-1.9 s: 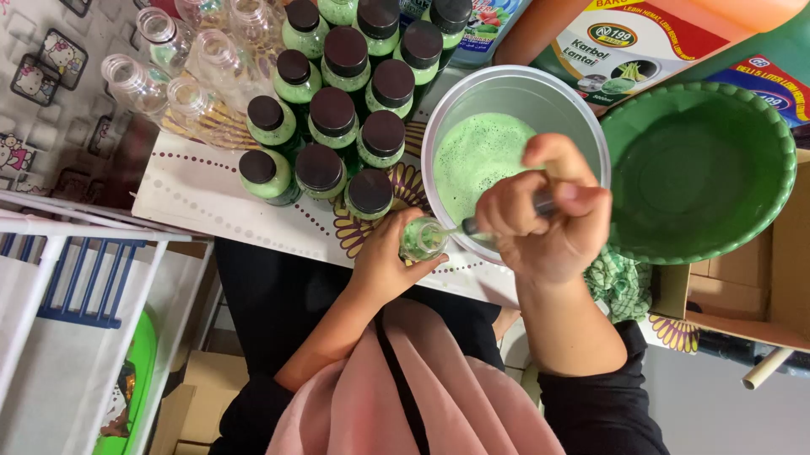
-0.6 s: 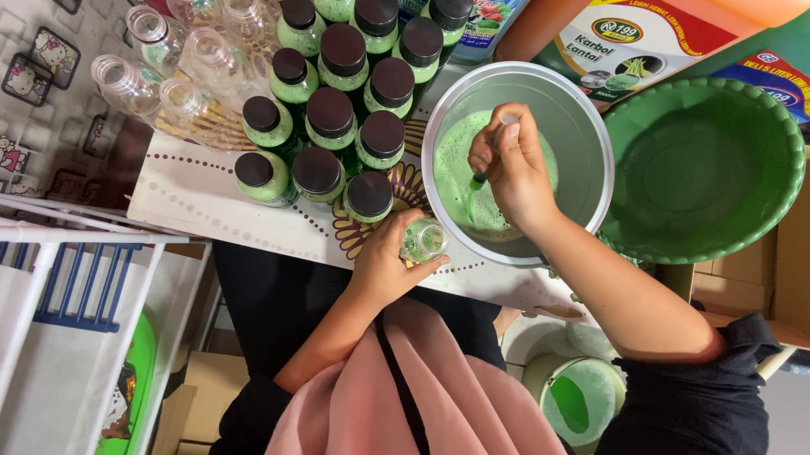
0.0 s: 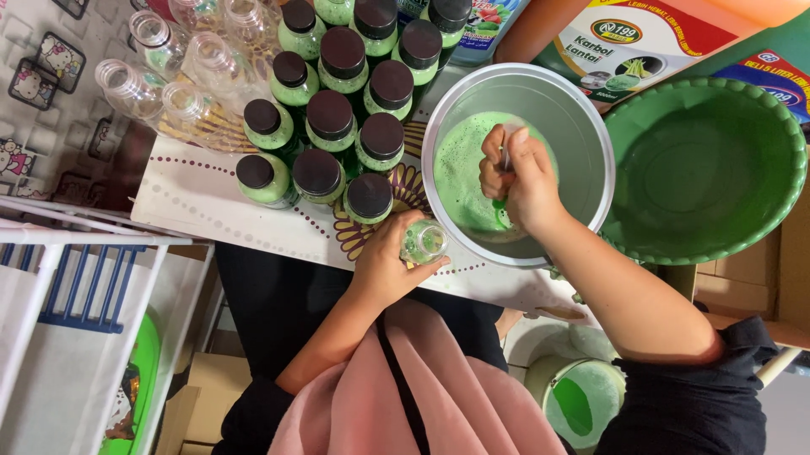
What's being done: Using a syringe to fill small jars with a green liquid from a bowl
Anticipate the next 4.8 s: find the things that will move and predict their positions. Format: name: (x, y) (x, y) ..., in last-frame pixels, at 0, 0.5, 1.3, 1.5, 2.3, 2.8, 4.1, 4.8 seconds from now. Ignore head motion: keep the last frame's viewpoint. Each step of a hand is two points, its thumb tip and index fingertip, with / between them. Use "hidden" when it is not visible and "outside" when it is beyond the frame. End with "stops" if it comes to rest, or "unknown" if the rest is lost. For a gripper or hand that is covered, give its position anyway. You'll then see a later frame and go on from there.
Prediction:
plastic syringe with thin tube: (508, 164) (656, 162) (567, 194) (560, 201) (542, 167) (545, 184) (586, 228) (569, 229)
right hand: (529, 128)/(496, 157) (803, 137)/(689, 164) (647, 167)/(598, 187) (634, 174)/(593, 187) (567, 152)/(554, 148) (577, 168)/(558, 165) (700, 226)/(601, 236) (663, 216)/(587, 239)

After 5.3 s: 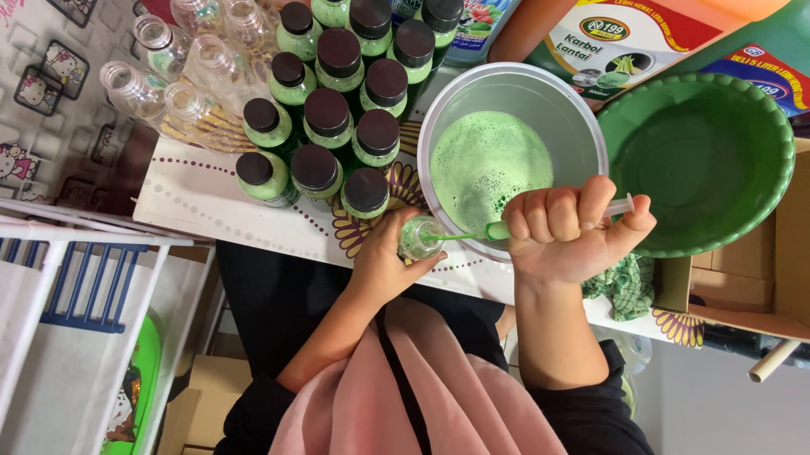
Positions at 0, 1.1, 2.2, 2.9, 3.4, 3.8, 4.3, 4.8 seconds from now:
plastic syringe with thin tube: (557, 219) (546, 94) (514, 97) (627, 146) (589, 201) (583, 209) (579, 210) (571, 208)
right hand: (642, 203)/(593, 229) (560, 84)/(561, 88) (553, 65)/(517, 87) (754, 126)/(651, 155) (697, 193)/(601, 215) (687, 197)/(599, 225) (675, 193)/(600, 223) (659, 188)/(609, 219)

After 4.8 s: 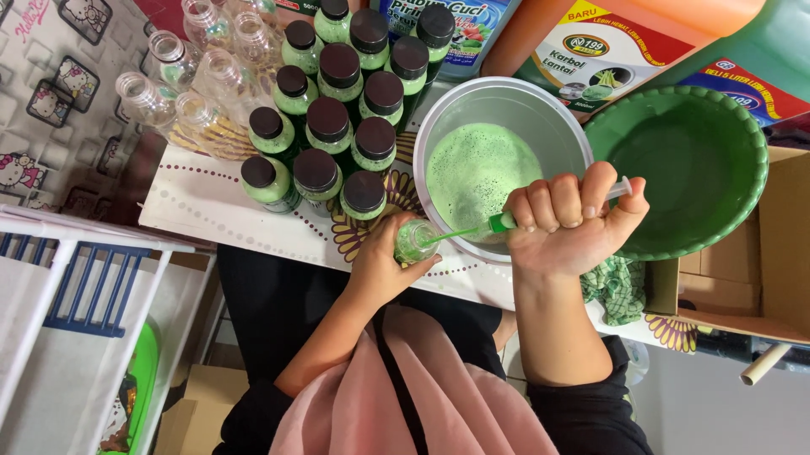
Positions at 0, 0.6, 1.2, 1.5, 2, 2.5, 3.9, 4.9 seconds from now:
plastic syringe with thin tube: (558, 206) (552, 203) (559, 210) (568, 155) (502, 158) (493, 164) (554, 206) (496, 172)
right hand: (638, 186)/(593, 216) (623, 182)/(602, 189) (626, 195)/(623, 188) (613, 156)/(603, 148) (525, 139)/(507, 134) (517, 149)/(485, 158) (620, 189)/(596, 191) (504, 152)/(488, 170)

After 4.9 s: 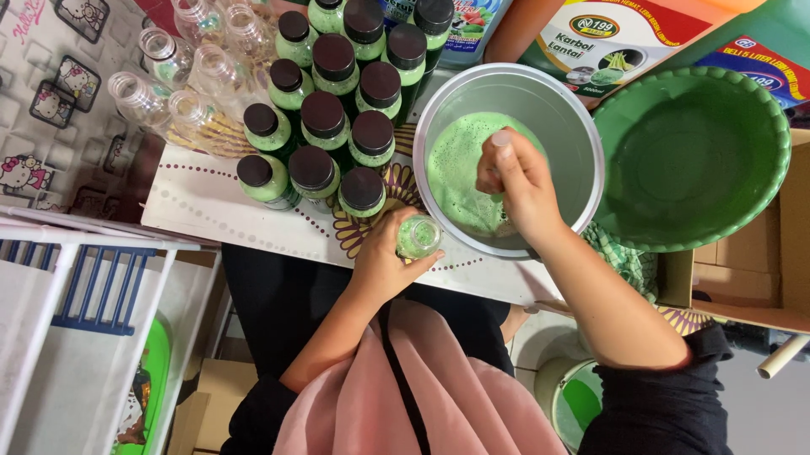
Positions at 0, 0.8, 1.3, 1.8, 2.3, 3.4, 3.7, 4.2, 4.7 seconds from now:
plastic syringe with thin tube: (500, 164) (498, 155) (529, 153) (594, 150) (615, 204) (638, 162) (559, 170) (557, 170) (561, 145)
left hand: (435, 250)/(417, 214) (439, 251)/(419, 212) (439, 252)/(419, 213) (446, 261)/(426, 216) stops
right hand: (508, 143)/(492, 162) (496, 138)/(490, 173) (545, 125)/(521, 166) (705, 153)/(599, 148) (744, 189)/(629, 216) (702, 175)/(685, 164) (581, 151)/(562, 158) (594, 160)/(558, 153) (570, 141)/(548, 140)

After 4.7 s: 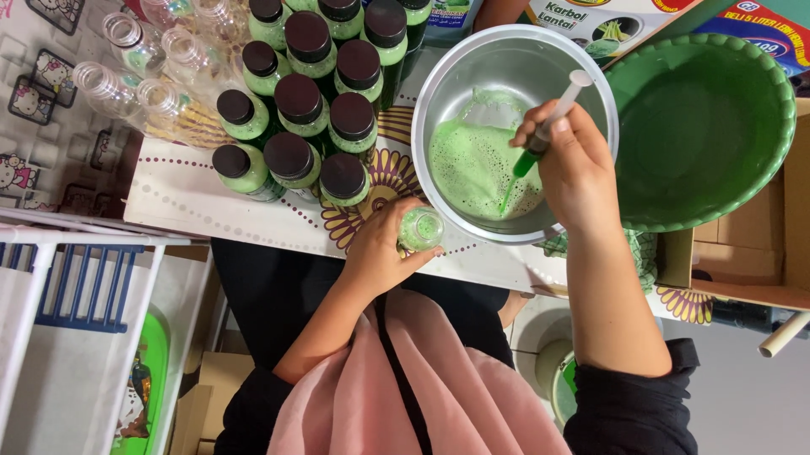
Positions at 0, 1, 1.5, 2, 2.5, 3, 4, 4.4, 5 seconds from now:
plastic syringe with thin tube: (549, 124) (672, 138) (586, 178) (562, 184) (557, 185) (546, 194) (577, 177) (550, 184) (544, 192)
left hand: (437, 252)/(420, 206) (439, 250)/(418, 206) (440, 249)/(420, 206) (440, 249)/(419, 205) (440, 249)/(420, 207) (440, 250)/(419, 206) (438, 248)/(420, 206) (438, 250)/(420, 205) (429, 312)/(419, 305)
right hand: (558, 120)/(537, 120) (801, 160)/(690, 151) (734, 169)/(599, 196) (683, 159)/(580, 206) (660, 158)/(581, 207) (634, 164)/(576, 205) (602, 180)/(601, 161) (574, 183)/(561, 171) (555, 197)/(551, 165)

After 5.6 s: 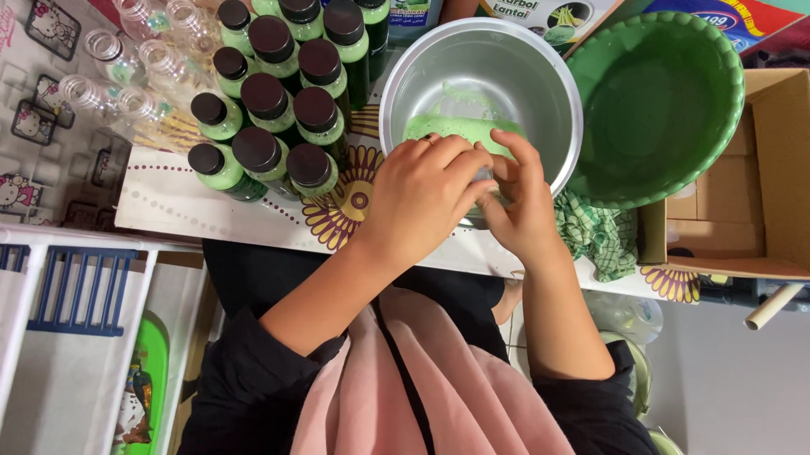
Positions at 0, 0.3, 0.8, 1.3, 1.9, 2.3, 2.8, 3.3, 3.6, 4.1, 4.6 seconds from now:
plastic syringe with thin tube: (482, 174) (488, 173) (496, 163) (495, 145) (563, 145) (606, 156) (497, 198) (473, 193) (482, 202) (477, 196) (469, 194)
left hand: (486, 181)/(485, 159) (491, 174)/(483, 156) (496, 149)/(491, 143) (511, 179)/(489, 96) (414, 236)/(379, 188) (416, 239)/(393, 196) stops
right hand: (469, 186)/(495, 135) (474, 185)/(481, 139) (480, 190)/(481, 182) (502, 182)/(490, 141) (530, 163)/(544, 145) (717, 206)/(587, 167) (620, 211)/(479, 222) (565, 178)/(476, 186) (578, 201)/(486, 155) (565, 184)/(489, 150) (542, 181)/(486, 149)

